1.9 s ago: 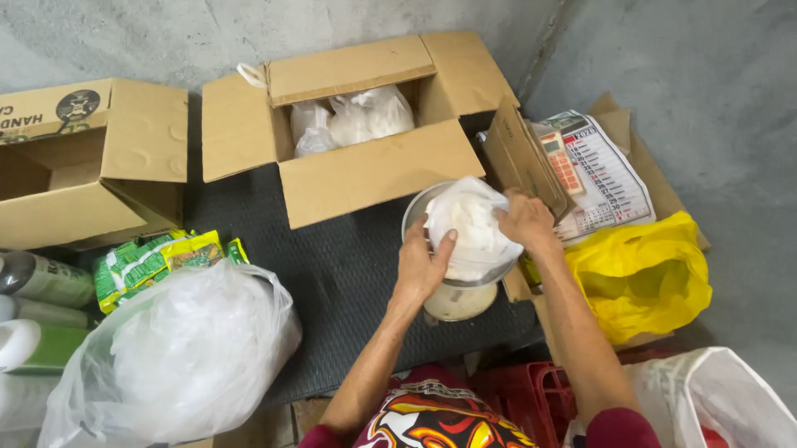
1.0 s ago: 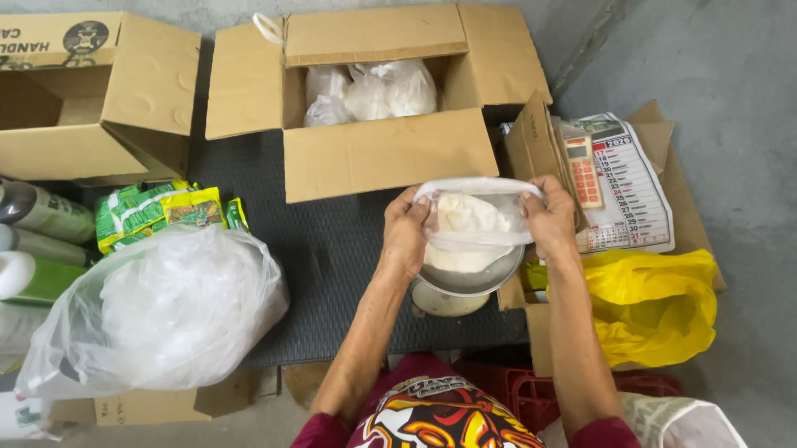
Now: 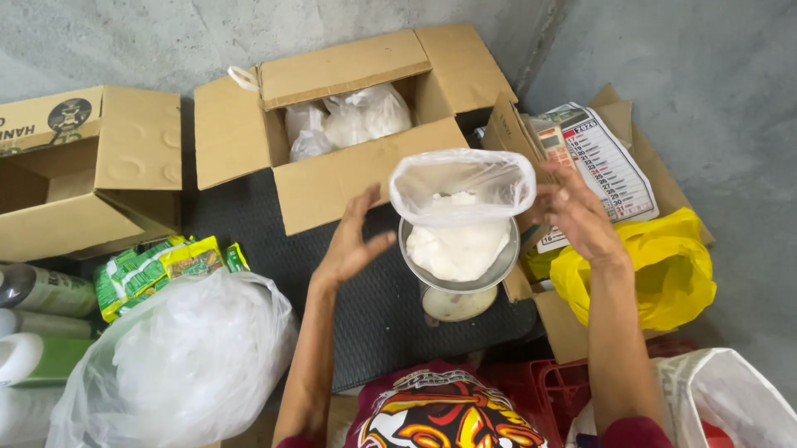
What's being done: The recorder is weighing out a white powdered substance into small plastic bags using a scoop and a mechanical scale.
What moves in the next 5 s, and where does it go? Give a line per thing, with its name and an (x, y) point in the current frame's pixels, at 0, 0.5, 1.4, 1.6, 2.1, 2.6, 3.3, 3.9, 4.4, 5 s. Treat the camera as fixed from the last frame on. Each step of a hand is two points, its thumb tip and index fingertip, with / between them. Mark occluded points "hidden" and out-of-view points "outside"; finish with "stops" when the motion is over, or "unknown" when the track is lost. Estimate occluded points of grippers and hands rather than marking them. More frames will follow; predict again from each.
clear plastic bag of white powder: (460, 224) (460, 233) (455, 230) (459, 225) (468, 233) (467, 238) stops
left hand: (394, 233)/(377, 183) (471, 248)/(465, 210) (467, 192)/(469, 170) (449, 238)/(419, 176) (485, 223)/(466, 185) (478, 219)/(479, 194) (486, 214)/(489, 215) (471, 223)/(486, 206) (488, 218)/(482, 222) (479, 216)/(491, 200)
right hand: (557, 194)/(541, 167) (459, 264)/(466, 217) (450, 209)/(451, 196) (448, 195)/(447, 189) (460, 176)/(454, 175) (451, 157)/(452, 157) (576, 65)/(572, 88) (517, 227)/(505, 198) (610, 163)/(603, 145) (486, 223)/(471, 182)

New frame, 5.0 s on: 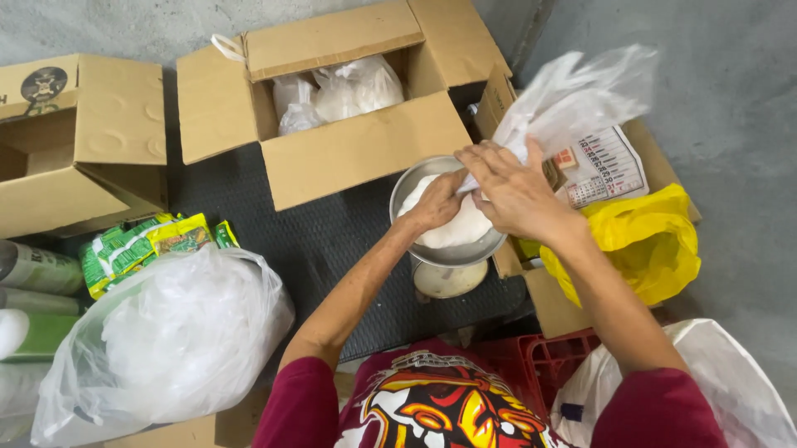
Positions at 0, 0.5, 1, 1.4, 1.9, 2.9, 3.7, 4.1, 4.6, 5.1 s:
clear plastic bag of white powder: (451, 217) (473, 209) (372, 241) (295, 296) (319, 280) (312, 280) (308, 284) (304, 281) (316, 284) (331, 282)
left hand: (467, 192)/(480, 175) (475, 168)/(480, 171) (367, 187)/(378, 187) (296, 260)/(307, 255) (323, 265)/(331, 265) (309, 228)/(319, 214) (317, 250)/(306, 232) (267, 225)/(265, 216) (307, 279)/(262, 221) (351, 271)/(311, 249)
right hand: (474, 197)/(459, 154) (518, 142)/(511, 146) (432, 136)/(421, 151) (315, 202)/(308, 202) (342, 244)/(338, 246) (317, 283)/(326, 242) (314, 255)/(312, 238) (325, 258)/(323, 248) (306, 243)/(307, 235) (299, 271)/(295, 270)

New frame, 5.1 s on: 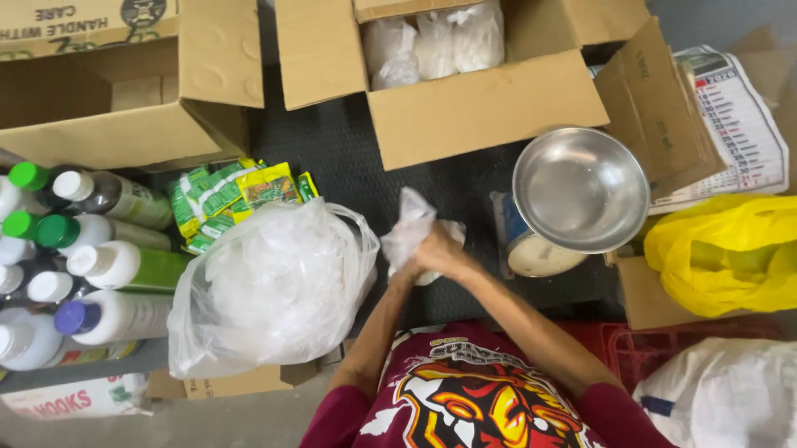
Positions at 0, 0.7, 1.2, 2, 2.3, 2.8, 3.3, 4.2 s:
clear plastic bag of white powder: (427, 249) (416, 259) (430, 252) (435, 255) (436, 244) (463, 266) (415, 260) (419, 255)
left hand: (440, 239)/(406, 212) (409, 228)/(412, 221) (427, 235)/(437, 224) (434, 242)/(436, 239) (430, 231)/(436, 229) (445, 232)/(442, 231) (420, 247)/(414, 250) (410, 241)/(419, 236)
right hand: (403, 236)/(397, 234) (394, 239)/(384, 225) (470, 254)/(466, 242) (476, 287)/(471, 294) (452, 306)/(448, 319) (415, 265)/(411, 276) (463, 240)/(459, 249) (428, 255)/(427, 241)

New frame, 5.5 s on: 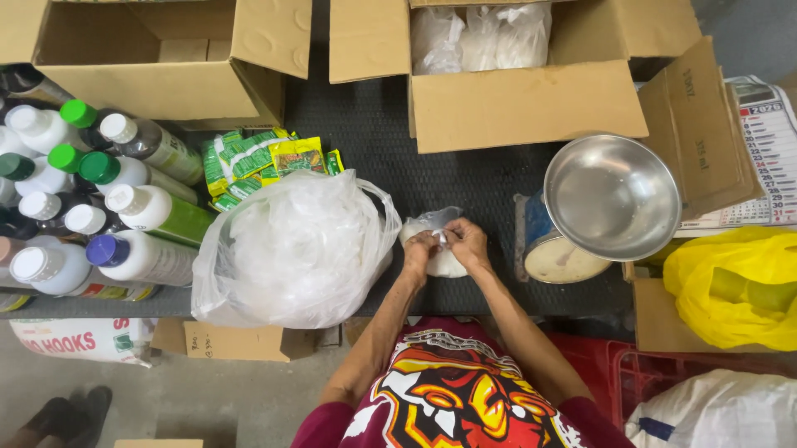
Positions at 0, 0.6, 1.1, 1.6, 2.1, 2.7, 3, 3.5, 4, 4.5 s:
clear plastic bag of white powder: (440, 249) (435, 247) (444, 247) (443, 250) (440, 249) (449, 239) (445, 239) (444, 237) (458, 239) (458, 239)
small translucent plastic bag with handles: hidden hidden hidden hidden hidden hidden hidden (276, 243) (343, 235) (342, 237)
left hand: (436, 237)/(440, 235) (440, 242)/(439, 239) (449, 250)/(448, 234) (443, 247)/(441, 239) (437, 238)/(432, 235) (440, 230)/(441, 211) (330, 247)/(300, 223) (240, 241)/(247, 230) (334, 279)/(350, 258) (314, 272)/(307, 256)
right hand: (445, 231)/(446, 229) (450, 241)/(451, 239) (449, 239)/(454, 238) (443, 240)/(445, 244) (448, 259)/(445, 232) (455, 225)/(455, 221) (454, 229)/(457, 219) (436, 233)/(437, 217) (362, 258)/(361, 240) (374, 244)/(357, 240)

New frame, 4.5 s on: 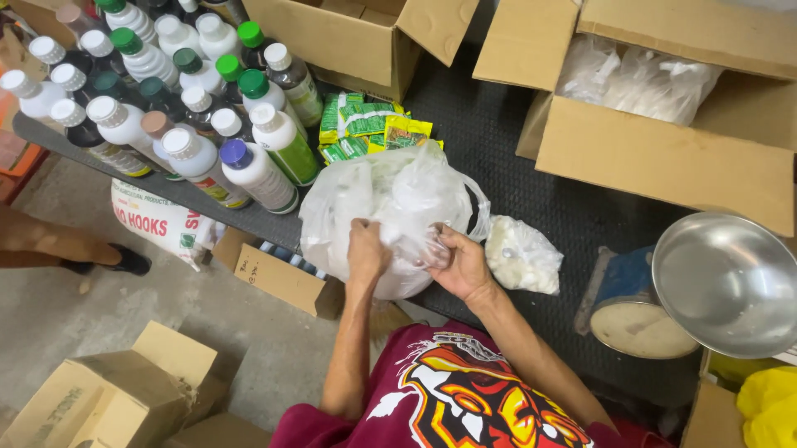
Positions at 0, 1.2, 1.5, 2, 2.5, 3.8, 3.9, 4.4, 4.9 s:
clear plastic bag of white powder: (522, 255) (522, 255) (522, 255) (522, 255) hidden (529, 305) (538, 310) (534, 308) (499, 284)
small translucent plastic bag with handles: (417, 221) (487, 240) (495, 249) (502, 244) (504, 247) (527, 216) (541, 216) (523, 247) (525, 270)
left hand: (378, 244)/(376, 228) (425, 214)/(434, 191) (401, 225)/(388, 202) (493, 231)/(487, 214) (467, 253)/(473, 208) (480, 216)/(478, 198) (494, 216)/(494, 197) (484, 253)/(479, 246) (483, 266)/(490, 259)
right hand: (446, 238)/(433, 228) (519, 241)/(512, 233) (527, 239)/(522, 234) (539, 222)/(533, 201) (540, 246)/(543, 234) (548, 290)/(551, 282) (556, 302)/(555, 293) (560, 301)/(549, 293) (531, 272)/(529, 272)

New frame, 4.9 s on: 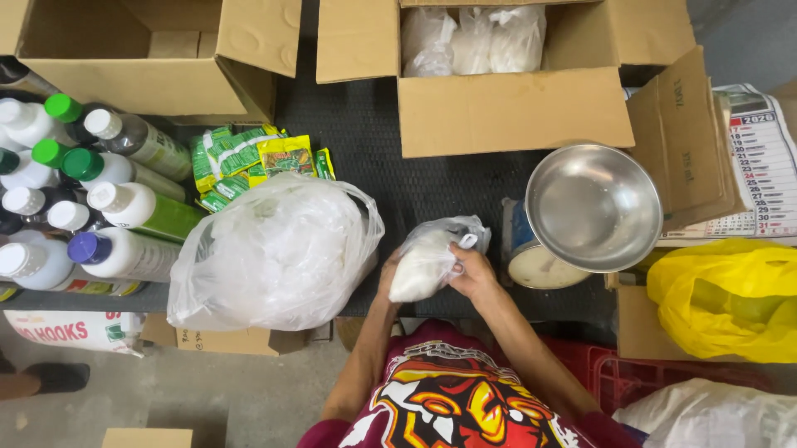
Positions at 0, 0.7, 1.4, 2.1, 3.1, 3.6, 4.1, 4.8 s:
clear plastic bag of white powder: (423, 266) (433, 246) (435, 240) (436, 238) (417, 250) (416, 243) (429, 237) (504, 65)
small translucent plastic bag with handles: (446, 241) (437, 242) (436, 238) (442, 233) (419, 246) (416, 240) (426, 234) (498, 70)
left hand: (406, 252)/(411, 243) (404, 253)/(398, 246) (405, 236)/(407, 224) (409, 208)/(413, 198) (437, 227)/(434, 210) (439, 216)/(438, 213) (436, 217)/(439, 215) (471, 119)/(445, 28)
right hand: (450, 243)/(449, 243) (452, 230)/(450, 228) (460, 216)/(475, 195) (485, 198)/(478, 202) (430, 217)/(424, 199) (422, 251)/(438, 207) (430, 240)/(430, 221) (516, 38)/(514, 23)

